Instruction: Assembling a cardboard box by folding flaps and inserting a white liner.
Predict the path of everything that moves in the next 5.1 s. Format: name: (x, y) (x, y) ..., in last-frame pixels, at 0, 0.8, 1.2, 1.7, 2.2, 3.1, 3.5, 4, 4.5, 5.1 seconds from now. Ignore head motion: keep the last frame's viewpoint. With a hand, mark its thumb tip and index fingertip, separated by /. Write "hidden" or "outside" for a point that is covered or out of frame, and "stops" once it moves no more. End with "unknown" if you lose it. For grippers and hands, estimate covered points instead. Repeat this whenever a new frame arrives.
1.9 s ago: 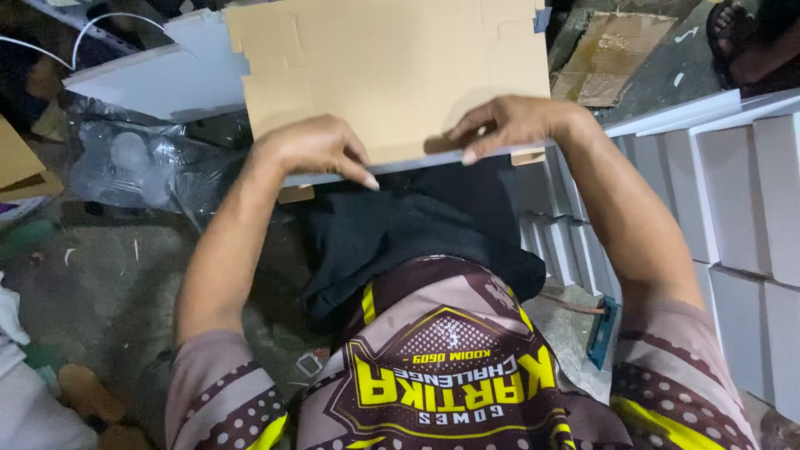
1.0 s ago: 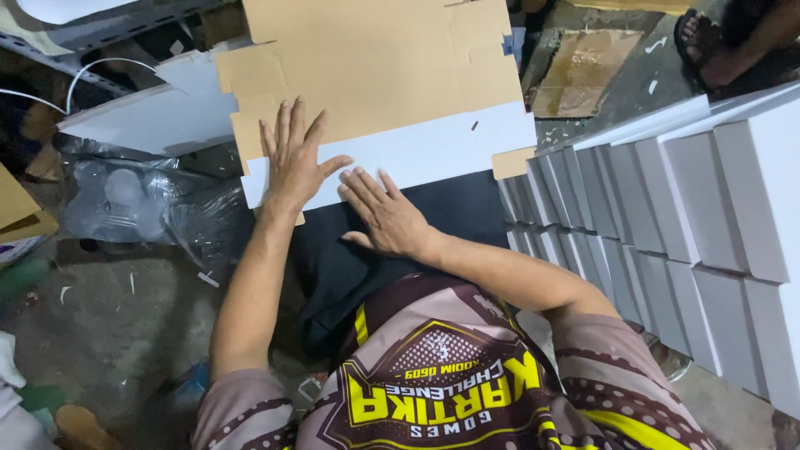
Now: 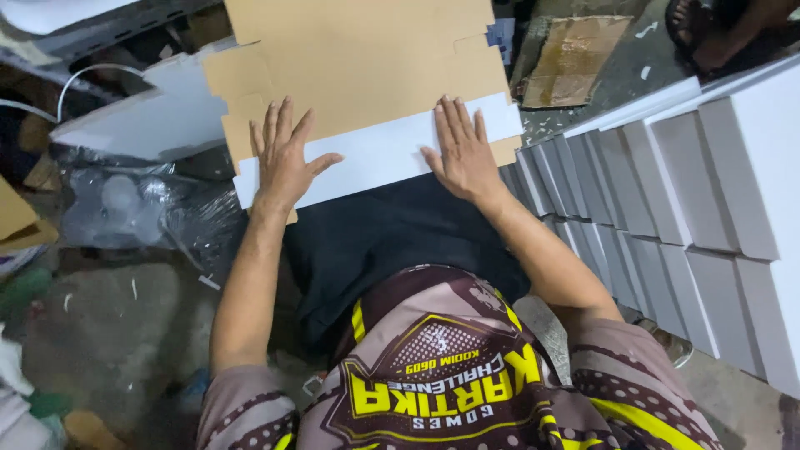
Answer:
brown and white die-cut cardboard box blank: (366, 85) (361, 91) (365, 96) (366, 95) (375, 103) stops
left hand: (345, 156)/(312, 113) (375, 172)/(340, 137) (289, 180)/(251, 155) (361, 156)/(346, 120) (446, 149)/(450, 142) (458, 167)/(462, 171) (461, 164)/(455, 174) (458, 164)/(475, 162) stops
right hand: (421, 149)/(437, 107) (423, 152)/(438, 106) (426, 155)/(441, 112) (482, 206)/(488, 176) (487, 191)/(489, 163) (482, 190)/(496, 160) (481, 176)/(488, 157) (491, 171)/(503, 150) (476, 169)/(481, 144) (469, 176)/(470, 164)

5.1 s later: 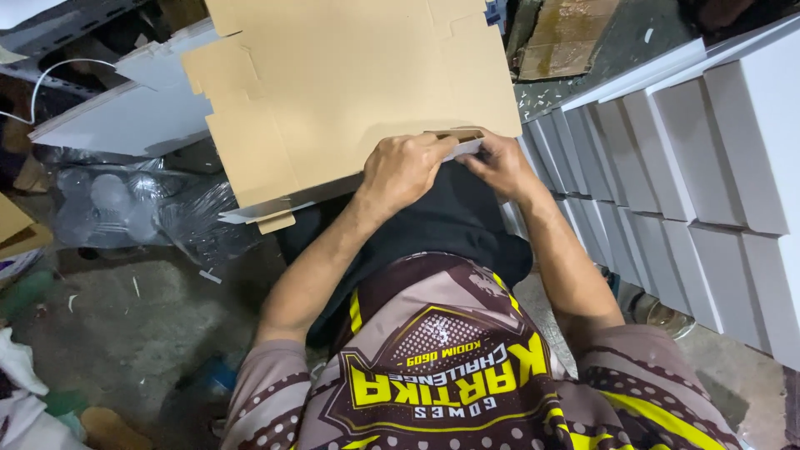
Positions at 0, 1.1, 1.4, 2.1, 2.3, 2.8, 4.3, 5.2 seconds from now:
brown and white die-cut cardboard box blank: (356, 87) (358, 84) (359, 84) (357, 88) (357, 88) (360, 86) (336, 95) (335, 95)
left hand: (441, 151)/(461, 142) (452, 160)/(451, 157) (453, 159)/(451, 158) (451, 160)/(449, 158) (451, 160)/(449, 156) (425, 184)/(416, 166) (213, 245)/(212, 263) (306, 223)/(288, 210)
right hand: (459, 158)/(459, 146) (472, 155)/(471, 148) (472, 154)/(470, 146) (460, 160)/(462, 152) (461, 157)/(468, 150) (472, 157)/(466, 129) (373, 189)/(372, 169) (308, 204)/(324, 205)

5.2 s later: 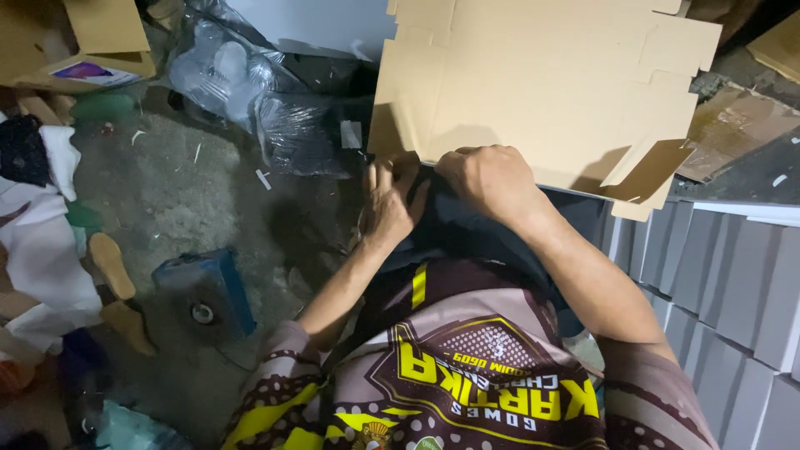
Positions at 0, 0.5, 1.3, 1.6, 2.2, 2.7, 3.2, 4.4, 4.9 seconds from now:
left hand: (431, 184)/(419, 164) (428, 173)/(414, 165) (435, 168)/(428, 157) (440, 169)/(433, 152) (432, 167)/(425, 168) (431, 169)/(427, 163) (427, 169)/(425, 172) (437, 179)/(429, 151) (431, 114)/(436, 62)
right hand: (451, 169)/(459, 177) (458, 168)/(468, 187) (440, 171)/(438, 171) (436, 172)/(435, 170) (451, 172)/(455, 154) (429, 165)/(437, 156) (425, 165)/(438, 164) (487, 184)/(500, 127) (506, 177)/(516, 163)

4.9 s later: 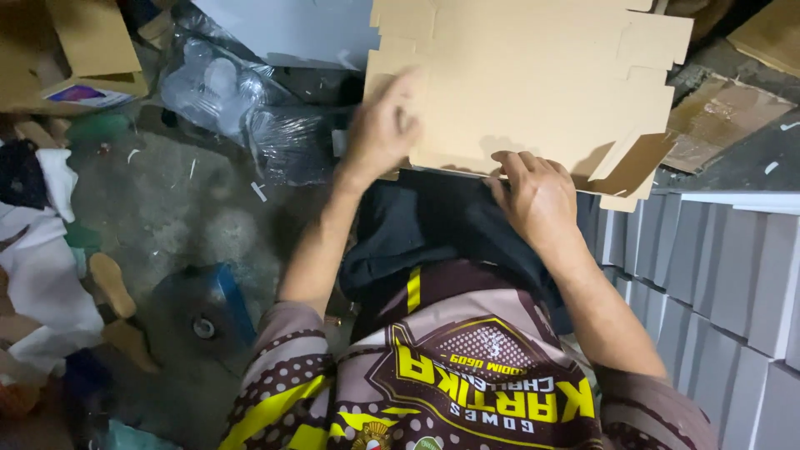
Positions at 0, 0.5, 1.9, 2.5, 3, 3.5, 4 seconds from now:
brown and white die-cut cardboard box blank: (522, 87) (531, 84) (516, 114) (491, 118) stops
left hand: (414, 118)/(416, 68) (401, 132)/(393, 121) (408, 270)/(419, 240) (579, 110)/(585, 105) (598, 96)/(608, 78) (593, 102)/(611, 78) (593, 104)/(610, 77)
right hand: (492, 177)/(500, 162) (582, 155)/(593, 134) (688, 262)/(679, 258) (660, 86)/(637, 93) (660, 91)/(632, 88) (646, 110)/(626, 94) (645, 112)/(624, 97)

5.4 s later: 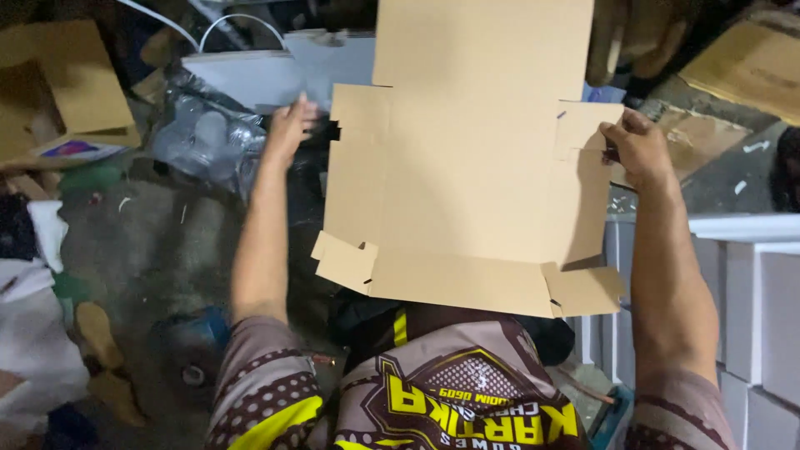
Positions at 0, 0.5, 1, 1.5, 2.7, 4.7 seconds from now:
brown and white die-cut cardboard box blank: (472, 156) (475, 159) (478, 159) (481, 163) (477, 156) (471, 138)
left hand: (302, 95)/(317, 107) (334, 59)/(375, 86) (349, 72)/(376, 90) (353, 76)/(377, 93) (347, 107)/(335, 77) (373, 74)/(348, 73)
right hand: (606, 122)/(605, 113) (443, 110)/(449, 98) (408, 111)/(399, 103) (407, 111)/(393, 102) (652, 157)/(656, 149) unknown

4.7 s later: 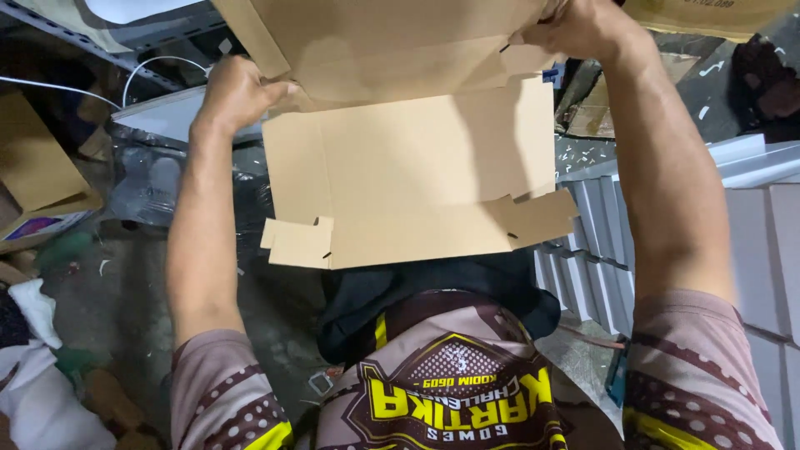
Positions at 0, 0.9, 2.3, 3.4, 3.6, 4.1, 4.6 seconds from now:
brown and white die-cut cardboard box blank: (410, 131) (424, 195) (410, 198) (419, 196) (421, 198) (419, 200) (419, 209)
left hand: (296, 89)/(271, 94) (287, 153)/(322, 136) (367, 196)/(353, 164) (333, 207)/(339, 180) (303, 221)/(336, 199) (309, 239)/(335, 196) (314, 253)/(334, 206)

